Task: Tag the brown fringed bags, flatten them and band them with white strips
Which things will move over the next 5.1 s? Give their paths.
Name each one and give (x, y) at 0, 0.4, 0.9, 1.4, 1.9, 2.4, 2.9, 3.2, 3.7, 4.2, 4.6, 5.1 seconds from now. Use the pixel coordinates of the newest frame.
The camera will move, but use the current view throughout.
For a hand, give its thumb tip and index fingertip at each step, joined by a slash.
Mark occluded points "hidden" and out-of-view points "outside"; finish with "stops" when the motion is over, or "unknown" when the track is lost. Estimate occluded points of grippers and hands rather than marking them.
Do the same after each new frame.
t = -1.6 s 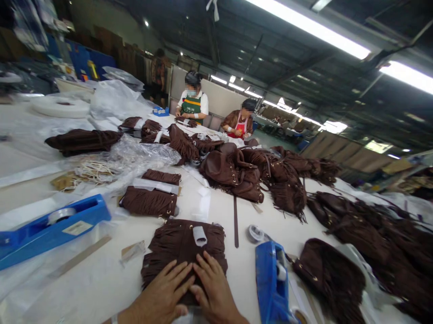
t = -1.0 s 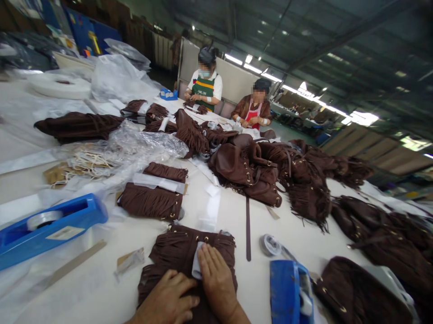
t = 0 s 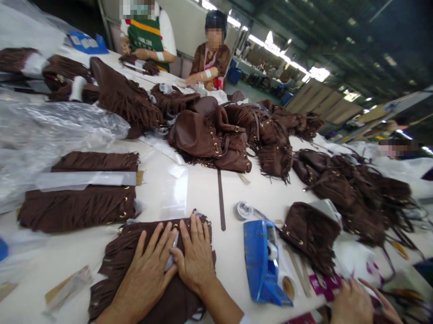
brown fringed bag: (156, 268) (160, 280) (167, 280) (172, 271) (162, 285) (156, 276) (152, 282) (150, 281) (149, 284) (146, 287) (153, 286) (154, 282)
left hand: (176, 263)/(179, 236) (180, 267)/(180, 236) (181, 270)/(185, 240) (185, 270)/(186, 239) (184, 277)/(186, 241) outside/(57, 303) (89, 308)/(103, 313) (72, 320)/(94, 317) (66, 315)/(95, 295) (8, 322)/(41, 304) outside/(90, 323) outside/(80, 306)
right hand: (177, 251)/(184, 224) (217, 256)/(221, 237) (191, 301)/(199, 276) (228, 274)/(233, 264) (205, 264)/(210, 243) (165, 261)/(167, 236) stops

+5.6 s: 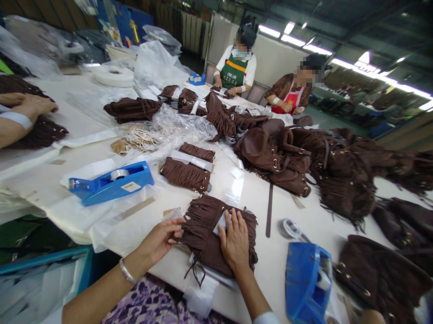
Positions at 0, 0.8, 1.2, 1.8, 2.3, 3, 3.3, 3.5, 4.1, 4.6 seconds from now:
left hand: (182, 228)/(183, 221) (164, 215)/(168, 212) (201, 222)/(190, 226) (194, 225)/(188, 231) (179, 228)/(179, 225) (170, 214)/(174, 214) (182, 220)/(184, 215) (189, 224)/(186, 225) (187, 216)/(186, 216) (166, 214)/(165, 217)

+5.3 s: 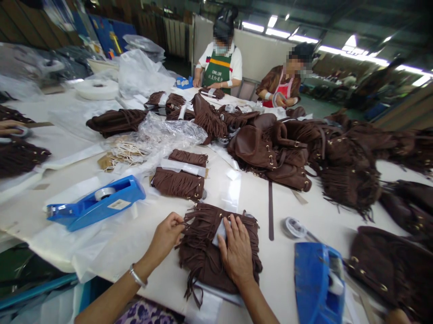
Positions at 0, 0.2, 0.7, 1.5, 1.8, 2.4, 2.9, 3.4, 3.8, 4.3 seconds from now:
left hand: (183, 226)/(183, 227) (179, 227)/(181, 226) (178, 209)/(181, 217) (193, 213)/(188, 217) (188, 207)/(184, 219) (192, 218)/(189, 223) (187, 221)/(182, 231) (193, 208)/(187, 210) (192, 207)/(189, 207) (182, 202)/(181, 201)

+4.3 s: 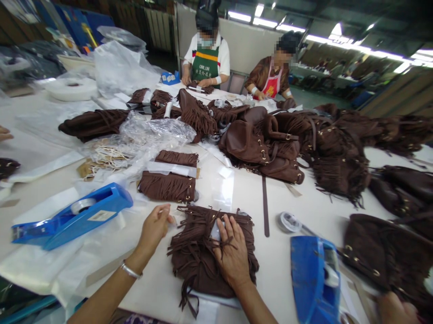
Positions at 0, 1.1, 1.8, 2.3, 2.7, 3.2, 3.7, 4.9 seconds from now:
brown fringed bag: (212, 250) (212, 250) (213, 250) (213, 249) (214, 252) (213, 237) (214, 249) (213, 251)
left hand: (171, 208)/(171, 206) (181, 206)/(177, 212) (174, 229)/(170, 230) (175, 223)/(171, 230) (174, 224)/(170, 228) (179, 219)/(175, 225) (154, 214)/(155, 214) (175, 228)/(173, 228)

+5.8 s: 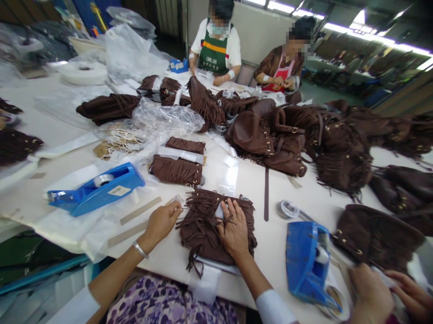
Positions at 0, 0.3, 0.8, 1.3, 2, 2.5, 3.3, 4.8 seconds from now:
left hand: (182, 210)/(180, 215) (180, 215)/(174, 222) (173, 230)/(171, 224) (171, 246)/(168, 250) (173, 233)/(167, 240) (192, 259)/(183, 260) (168, 253)/(167, 257) (164, 235)/(162, 228)

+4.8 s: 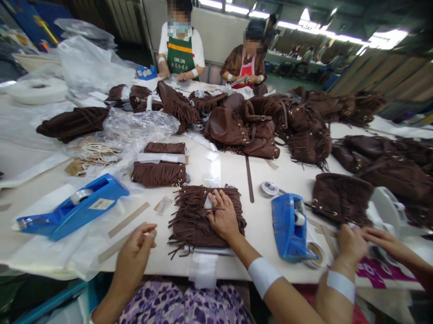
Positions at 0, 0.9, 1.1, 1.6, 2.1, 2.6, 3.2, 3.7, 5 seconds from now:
left hand: (154, 234)/(152, 229) (169, 232)/(169, 224) (211, 232)/(209, 212) (167, 215)/(167, 213) (206, 215)/(209, 208) (171, 213)/(169, 205) (179, 215)/(181, 207) (180, 206)/(188, 197) (205, 206)/(206, 188)

